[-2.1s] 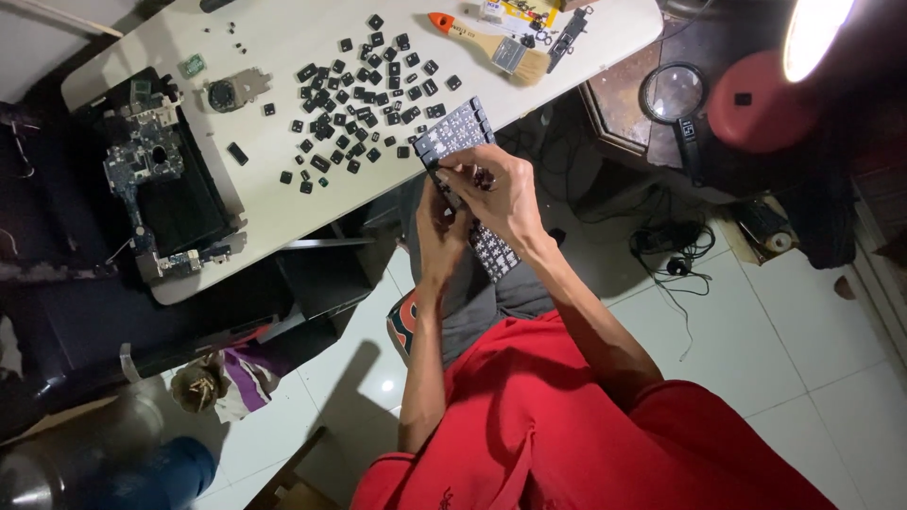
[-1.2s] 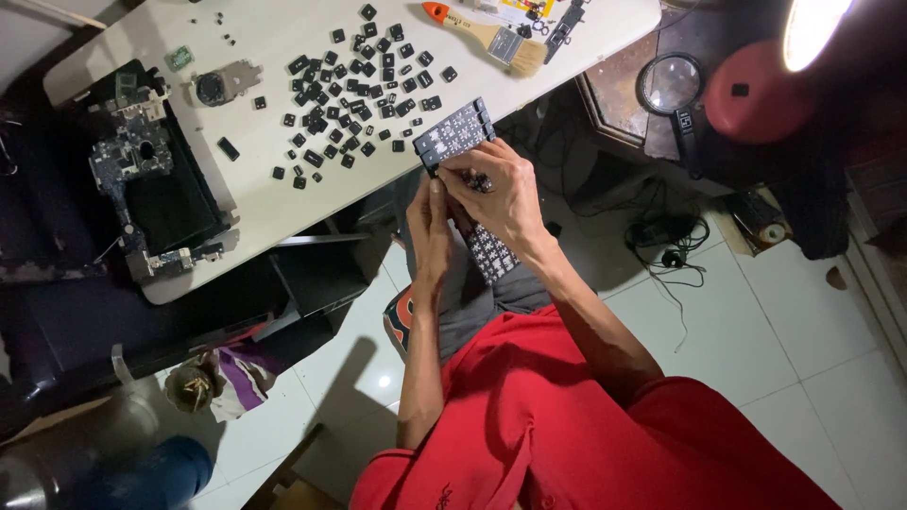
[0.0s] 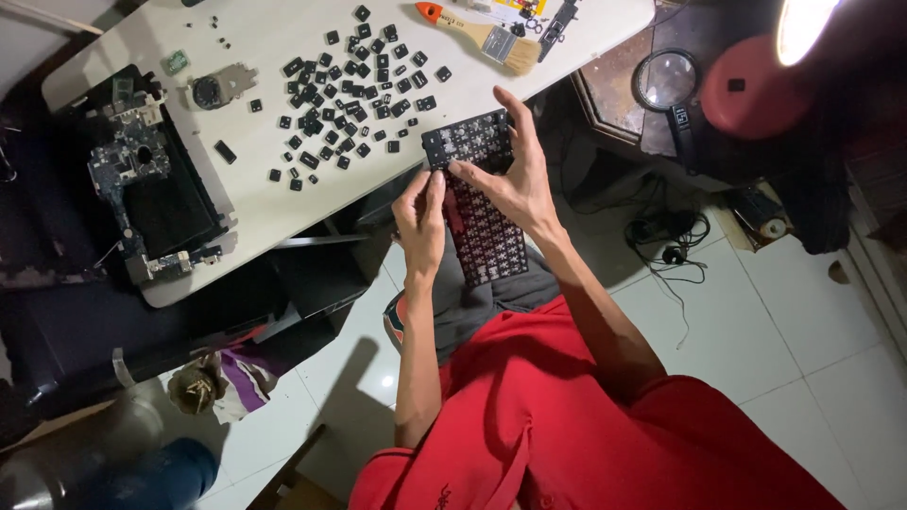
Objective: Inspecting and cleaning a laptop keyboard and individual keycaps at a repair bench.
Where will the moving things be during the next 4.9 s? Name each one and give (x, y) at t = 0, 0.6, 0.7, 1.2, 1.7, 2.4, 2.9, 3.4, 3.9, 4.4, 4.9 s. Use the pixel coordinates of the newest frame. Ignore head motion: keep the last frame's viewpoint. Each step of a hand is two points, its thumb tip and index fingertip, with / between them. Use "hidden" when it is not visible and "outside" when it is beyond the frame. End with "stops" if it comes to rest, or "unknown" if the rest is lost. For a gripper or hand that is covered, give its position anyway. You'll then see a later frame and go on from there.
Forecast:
black laptop keyboard: (476, 198) (478, 199) (481, 198) (475, 172) (461, 176) stops
left hand: (438, 176)/(446, 187) (441, 169)/(440, 203) (443, 165)/(440, 182) (448, 132)/(445, 117) (431, 125)/(437, 116) (433, 128)/(436, 112) (432, 121)/(437, 114) (431, 121)/(437, 116) (429, 121)/(435, 115) (431, 124)/(440, 119) (423, 125)/(437, 120)
right hand: (452, 173)/(495, 92) (454, 167)/(490, 96) (453, 161)/(492, 94) (457, 129)/(495, 71) (452, 130)/(464, 90) (446, 123)/(459, 88) (452, 124)/(469, 96) stops

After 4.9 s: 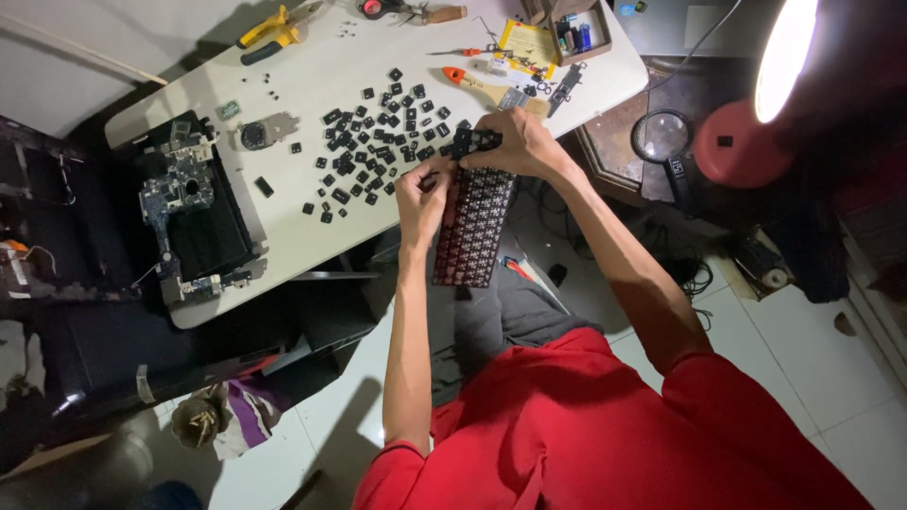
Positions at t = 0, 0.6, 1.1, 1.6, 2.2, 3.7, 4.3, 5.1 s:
black laptop keyboard: (473, 211) (475, 212) (472, 209) (460, 218) (442, 215) (393, 115) stops
left hand: (441, 167)/(454, 163) (447, 166)/(458, 165) (449, 167)/(457, 160) (452, 165)/(454, 159) (465, 166)/(465, 144) (429, 138)/(407, 157) (432, 131)/(395, 151) (426, 143)/(403, 156)
right hand: (462, 165)/(479, 146) (465, 165)/(476, 144) (463, 166)/(474, 143) (467, 167)/(455, 146) (481, 185)/(482, 175) (470, 151)/(473, 146) stops

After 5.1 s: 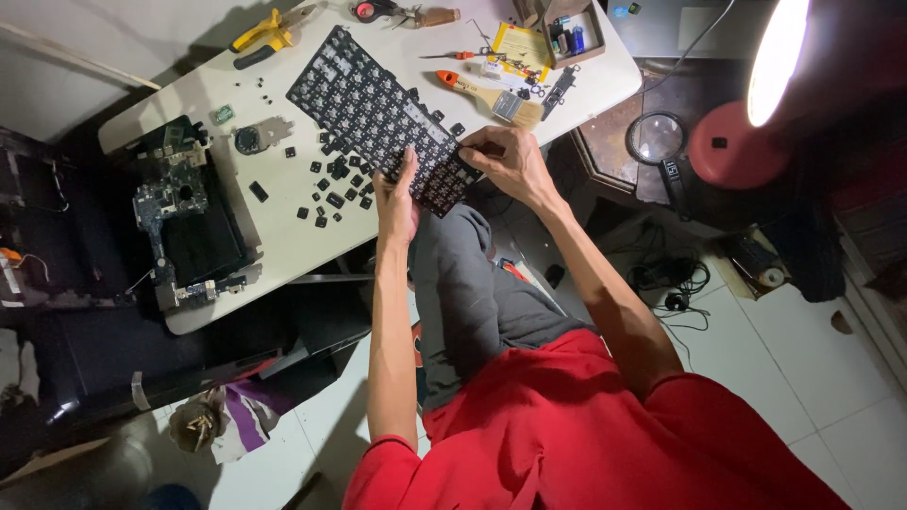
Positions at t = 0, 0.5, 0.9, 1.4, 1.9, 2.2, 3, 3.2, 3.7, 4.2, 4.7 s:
left hand: (421, 148)/(398, 160) (416, 150)/(385, 166) (418, 148)/(380, 166) (422, 150)/(386, 167) (419, 151)/(390, 165) (424, 144)/(394, 158) (419, 147)/(387, 163) (418, 152)/(386, 168) (414, 144)/(381, 161) (407, 147)/(376, 168) (409, 150)/(376, 168)

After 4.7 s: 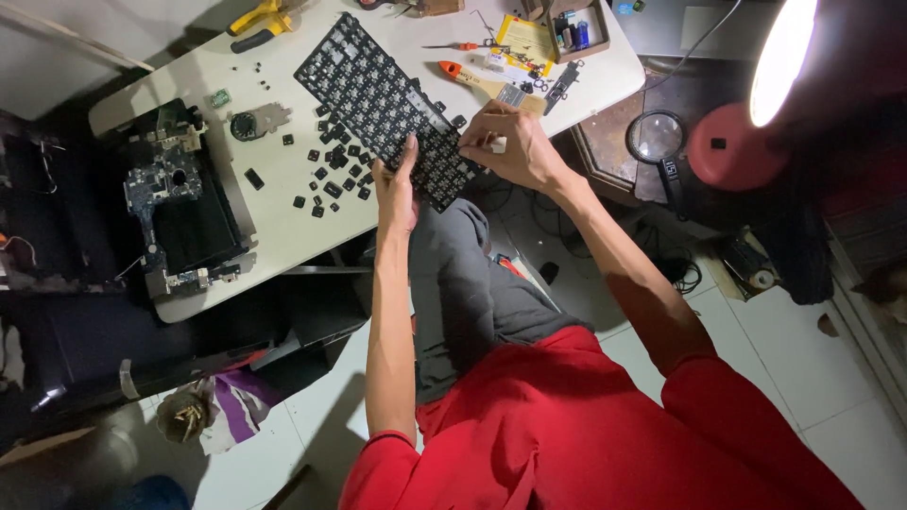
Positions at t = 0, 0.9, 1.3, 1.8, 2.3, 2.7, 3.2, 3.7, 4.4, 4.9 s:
left hand: (415, 141)/(380, 158) (417, 143)/(381, 156) (415, 143)/(382, 158) (438, 140)/(404, 142) (470, 141)/(423, 137) (473, 127)/(416, 130) (467, 133)/(421, 128) (474, 125)/(391, 124) (446, 155)/(416, 133) (448, 152)/(430, 140)
right hand: (465, 152)/(463, 142) (458, 147)/(457, 136) (460, 153)/(463, 137) (459, 139)/(465, 129) (469, 131)/(467, 123) (469, 136)/(468, 123) (467, 135)/(470, 125) (463, 137)/(469, 130) (468, 142)/(466, 124) (472, 147)/(469, 129)

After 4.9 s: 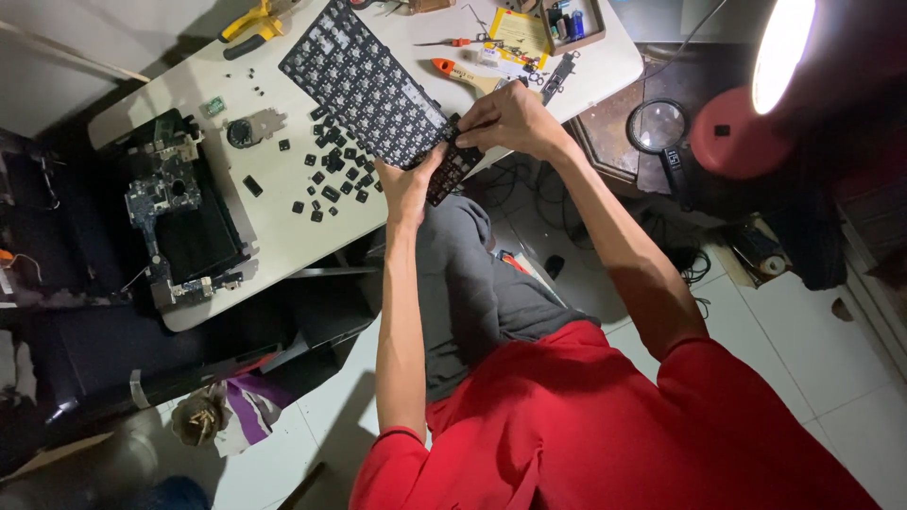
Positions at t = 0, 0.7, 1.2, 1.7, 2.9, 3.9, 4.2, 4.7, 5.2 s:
black laptop keyboard: (380, 99) (385, 98) (378, 101) (371, 102) (368, 127) (467, 201) (464, 210) (469, 197) (471, 186)
left hand: (441, 151)/(422, 140) (440, 153)/(405, 141) (440, 142)/(420, 131) (447, 137)/(411, 120) (440, 126)/(396, 132) (424, 195)/(424, 159) (444, 177)/(446, 172) (439, 166)/(438, 156) (438, 160)/(435, 153)
right hand: (465, 145)/(461, 127) (466, 148)/(465, 131) (460, 132)/(459, 121) (456, 137)/(455, 122) (452, 125)/(459, 105) (471, 152)/(455, 123) (462, 165)/(447, 133) (459, 153)/(463, 126) (458, 155)/(483, 122)

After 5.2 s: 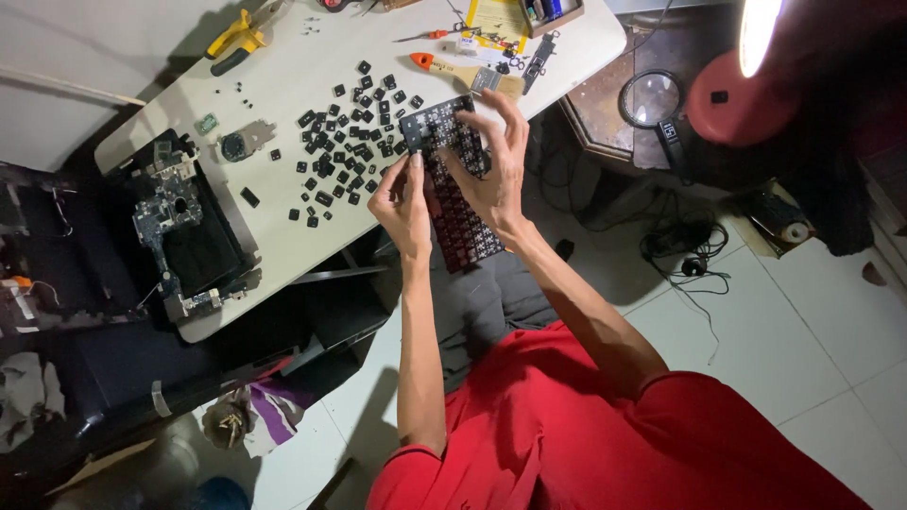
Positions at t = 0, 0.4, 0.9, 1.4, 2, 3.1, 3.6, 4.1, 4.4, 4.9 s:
right hand: (439, 153)/(458, 119) (434, 159)/(467, 97) (438, 156)/(467, 107) (438, 157)/(466, 106) (436, 159)/(463, 111) (437, 159)/(465, 110) (437, 160)/(462, 115) (434, 163)/(458, 126) (430, 163)/(455, 130) (430, 163)/(455, 134)

